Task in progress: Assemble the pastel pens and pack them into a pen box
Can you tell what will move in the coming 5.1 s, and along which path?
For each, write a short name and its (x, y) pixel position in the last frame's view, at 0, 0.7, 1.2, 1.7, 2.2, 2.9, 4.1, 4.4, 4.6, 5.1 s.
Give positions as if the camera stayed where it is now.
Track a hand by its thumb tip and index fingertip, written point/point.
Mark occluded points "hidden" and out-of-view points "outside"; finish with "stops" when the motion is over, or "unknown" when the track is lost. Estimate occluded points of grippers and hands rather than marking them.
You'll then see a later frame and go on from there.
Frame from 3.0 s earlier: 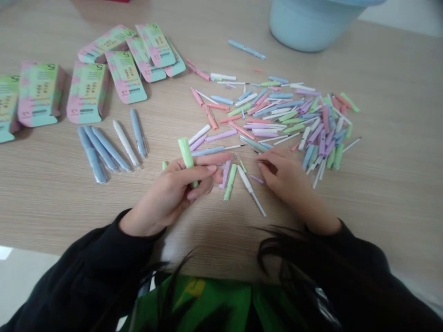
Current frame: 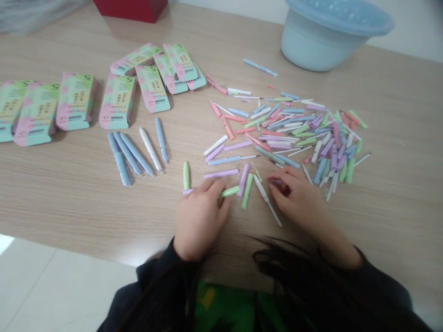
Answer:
green pen barrel: (229, 192) (231, 174) (232, 162) (224, 162) stops
purple tapered pen front section: (190, 191) hidden hidden hidden (218, 222) (263, 281) stops
small purple pen plunger: hidden hidden (270, 179) (284, 169) (279, 180) (277, 190) (281, 183) (281, 181) (280, 185) (282, 193)
left hand: (222, 196)/(225, 196) (231, 174)/(233, 170) (248, 167)/(241, 167) (245, 160)/(254, 143) (272, 186)/(273, 189) (274, 190)/(270, 202) (273, 184)/(274, 190) (274, 185)/(274, 191) (275, 190)/(274, 196) (279, 197)/(280, 204)
right hand: (273, 186)/(267, 182) (275, 181)/(267, 183) (274, 180)/(266, 181) (291, 172)/(278, 173) (286, 181)/(281, 187) (281, 189)/(274, 196) (293, 174)/(289, 175) (286, 183)/(282, 178) (285, 188)/(284, 192) (279, 197)/(281, 193)

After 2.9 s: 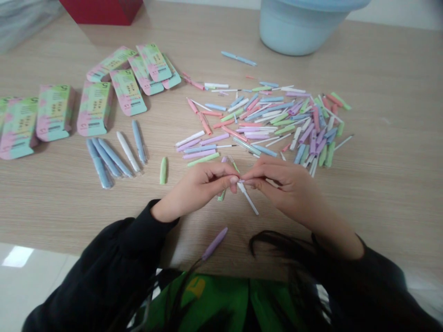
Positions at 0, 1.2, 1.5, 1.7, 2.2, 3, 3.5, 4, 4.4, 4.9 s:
purple tapered pen front section: (215, 243) (215, 243) (215, 243) (215, 243) (215, 243) (215, 243) (215, 243) (215, 243) (245, 234) (268, 160)
small purple pen plunger: (243, 181) (247, 173) (248, 172) (246, 176) (248, 184) (242, 181) (244, 180) (240, 179) (232, 168) (219, 157)
left hand: (240, 181)/(238, 193) (239, 175)/(242, 181) (240, 177)/(242, 182) (242, 181)/(244, 187) (245, 188)/(247, 194) (237, 187)/(241, 191) (244, 188)/(246, 193) (239, 186)/(242, 187) (234, 175)/(234, 184) (224, 166)/(224, 172)
right hand: (247, 179)/(240, 186) (258, 163)/(254, 165) (253, 173)/(247, 169) (252, 178)/(250, 182) (246, 188)/(247, 183) (291, 234)/(280, 235) (294, 221)/(288, 227) unknown

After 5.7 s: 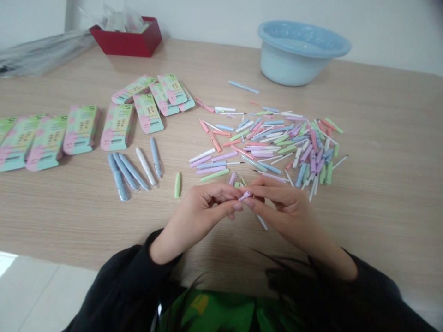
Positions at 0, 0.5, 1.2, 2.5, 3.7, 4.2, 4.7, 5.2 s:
purple pen barrel: (211, 170) (211, 170) (213, 170) (255, 178) (247, 179) (235, 128) (229, 158) (230, 167)
small purple pen plunger: (245, 196) (243, 204) (254, 194) hidden hidden hidden hidden hidden
left hand: (245, 205)/(247, 203) (251, 210)/(239, 200) (208, 170)/(209, 166) (246, 188)/(247, 189) (244, 191)/(245, 185) (241, 156)/(250, 140) (233, 169)/(237, 172) (230, 170)/(235, 182)
right hand: (246, 200)/(234, 200) (245, 206)/(235, 209) (260, 197)/(257, 199) (278, 176)/(275, 184) (290, 180)/(280, 176) (293, 183)/(283, 179) (284, 187)/(278, 184) (278, 182)/(272, 180)

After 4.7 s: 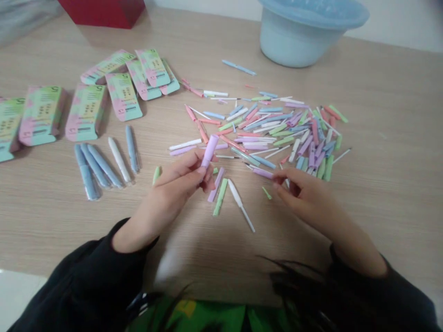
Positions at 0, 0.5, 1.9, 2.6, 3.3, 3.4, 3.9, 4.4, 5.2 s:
purple tapered pen front section: (264, 173) (264, 173) (264, 173) (264, 173) (264, 173) (264, 173) (264, 173) (264, 173) (256, 182)
purple pen barrel: (209, 153) (214, 161) (247, 195) (239, 192) hidden hidden hidden hidden hidden
white pen refill: hidden (256, 168) (317, 147) (255, 181) (233, 183) (237, 187) (243, 202) (244, 205) (189, 159)
left hand: (212, 167)/(217, 171) (212, 167)/(217, 181) (243, 200)/(242, 213) (245, 198)/(244, 208) (234, 188)/(227, 214) (236, 191)/(232, 217) (244, 208)/(229, 228) (246, 210)/(231, 228) (194, 166)/(183, 189)
right hand: (277, 185)/(271, 181) (270, 178)/(265, 176) (292, 161)/(291, 160) (260, 178)/(241, 189) (260, 196)/(259, 202) (262, 193)/(259, 199) (272, 195)/(268, 198) (255, 203)/(251, 201) (268, 182)/(267, 182)

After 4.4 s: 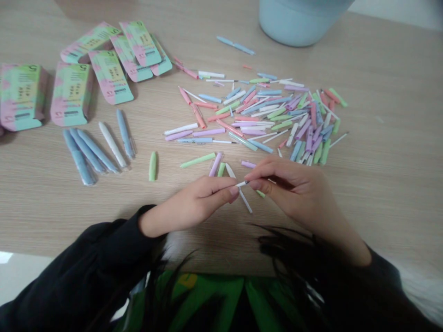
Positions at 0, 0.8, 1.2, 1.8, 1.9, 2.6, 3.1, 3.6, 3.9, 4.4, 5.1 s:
purple tapered pen front section: (251, 165) (254, 167) (267, 150) (258, 160) (260, 161) (248, 174) (252, 172) (244, 177) (244, 176) (242, 179) (250, 173)
purple pen barrel: hidden hidden hidden hidden hidden (217, 189) (218, 183) (216, 187) (212, 186) (202, 204) (214, 183)
white pen refill: (241, 185) (185, 140) (212, 170) (217, 177) (217, 176) hidden hidden hidden hidden hidden hidden
left hand: (242, 191)/(228, 208) (190, 147)/(180, 171) (213, 176)/(201, 195) (218, 183)/(205, 201) (218, 183)/(205, 202) (219, 201)/(235, 187) (224, 193)/(222, 201) (224, 183)/(221, 195) (225, 193)/(223, 198) (223, 195)/(228, 206) (226, 192)/(220, 194)
right hand: (251, 183)/(248, 181) (265, 167)/(264, 166) (268, 158)/(266, 153) (262, 160)/(256, 160) (264, 160)/(258, 161) (242, 179)/(238, 176) (241, 178)/(242, 175) (234, 183)/(235, 178) (235, 181)/(237, 176) (234, 183)/(235, 180) (238, 178)/(242, 175)

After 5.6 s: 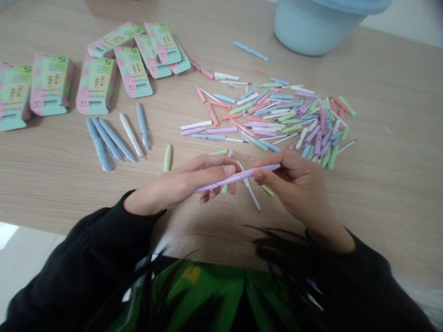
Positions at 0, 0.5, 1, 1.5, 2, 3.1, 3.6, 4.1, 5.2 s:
purple tapered pen front section: (260, 171) (260, 172) (259, 170) (210, 134) (62, 145) (91, 134) (86, 134) hidden (83, 138)
purple pen barrel: (219, 184) (231, 182) (231, 183) (191, 149) (84, 177) hidden hidden hidden (88, 166)
left hand: (242, 174)/(240, 187) (238, 178)/(240, 199) (241, 174)/(237, 199) (185, 158)/(190, 156) (77, 149)/(82, 166) (97, 146)/(98, 153) (107, 149)/(106, 131) (124, 150)/(122, 127) (79, 181)/(93, 192)
right hand: (250, 174)/(253, 172) (251, 174)/(254, 173) (252, 172)/(254, 171) (255, 169)/(267, 137) (196, 157)/(190, 162) (117, 134)/(128, 142) (123, 132)/(112, 129) (164, 126)/(157, 127) (220, 183)/(219, 194)

